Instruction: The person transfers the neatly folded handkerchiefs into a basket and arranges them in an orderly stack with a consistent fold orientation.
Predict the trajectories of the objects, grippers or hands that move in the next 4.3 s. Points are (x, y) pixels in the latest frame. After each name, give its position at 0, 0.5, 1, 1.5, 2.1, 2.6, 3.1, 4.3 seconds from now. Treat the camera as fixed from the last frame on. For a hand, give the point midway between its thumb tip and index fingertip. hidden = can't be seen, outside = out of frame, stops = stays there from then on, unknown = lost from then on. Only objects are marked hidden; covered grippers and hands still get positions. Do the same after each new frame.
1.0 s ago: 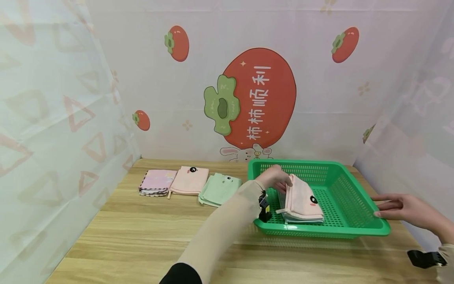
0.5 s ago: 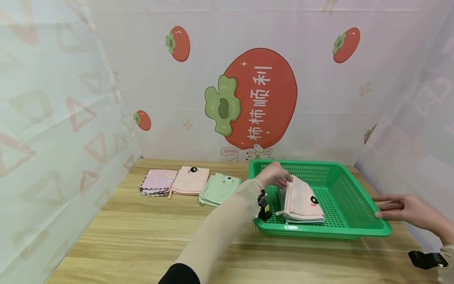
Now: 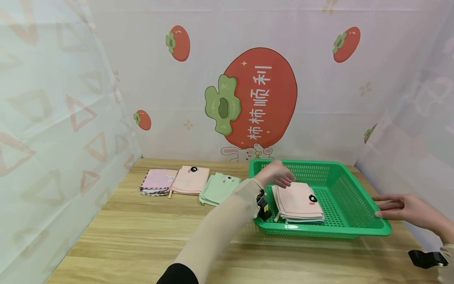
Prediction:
left hand: (296, 180) (297, 178) (295, 174) (291, 171) (279, 166) (267, 165) (253, 166) (230, 172)

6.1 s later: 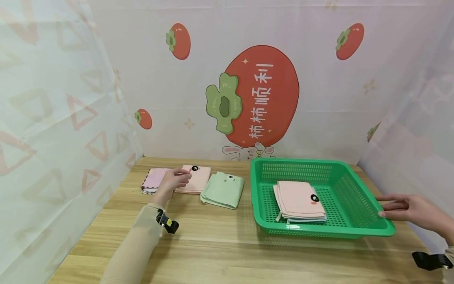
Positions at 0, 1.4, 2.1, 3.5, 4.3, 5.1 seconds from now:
left hand: (189, 175) (162, 175) (151, 178) (145, 182) (146, 187) (147, 187)

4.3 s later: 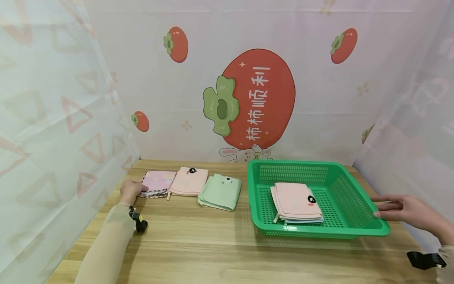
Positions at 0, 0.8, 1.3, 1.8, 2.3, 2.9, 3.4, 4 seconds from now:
left hand: (143, 189) (144, 189) (141, 185) (143, 183) (143, 182) (143, 181) (142, 179) (142, 176)

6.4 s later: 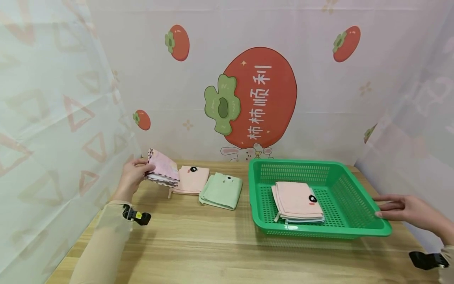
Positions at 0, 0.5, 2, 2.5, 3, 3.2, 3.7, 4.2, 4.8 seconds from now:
lilac folded handkerchief with checkered trim: (162, 167) (173, 166) (193, 161) (202, 159) (209, 158) (213, 157) (223, 155) (230, 156) (240, 157)
left hand: (151, 165) (161, 162) (183, 157) (192, 155) (200, 154) (203, 153) (213, 150) (221, 151) (232, 151)

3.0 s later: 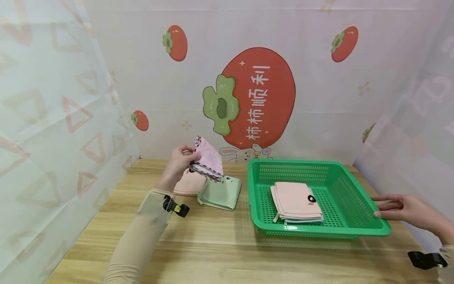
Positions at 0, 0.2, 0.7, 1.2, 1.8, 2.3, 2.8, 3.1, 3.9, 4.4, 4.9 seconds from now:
lilac folded handkerchief with checkered trim: (208, 159) (212, 158) (221, 156) (229, 157) (239, 158) (248, 159) (256, 161) (260, 162) (269, 164) (279, 166) (287, 167)
left hand: (198, 154) (202, 154) (212, 151) (220, 151) (231, 152) (240, 153) (248, 154) (252, 155) (263, 155) (273, 158) (283, 159)

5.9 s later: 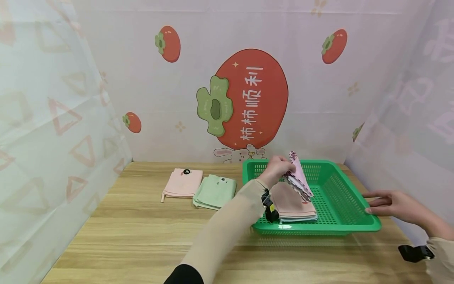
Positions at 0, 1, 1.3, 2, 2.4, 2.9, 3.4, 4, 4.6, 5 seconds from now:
lilac folded handkerchief with checkered trim: (298, 177) (301, 189) (300, 190) (306, 185) (301, 191) (298, 191) (297, 194) (296, 195) (289, 194) (289, 194)
left hand: (294, 170) (300, 181) (300, 181) (302, 181) (300, 184) (294, 184) (288, 181) (287, 178) (284, 171) (281, 166)

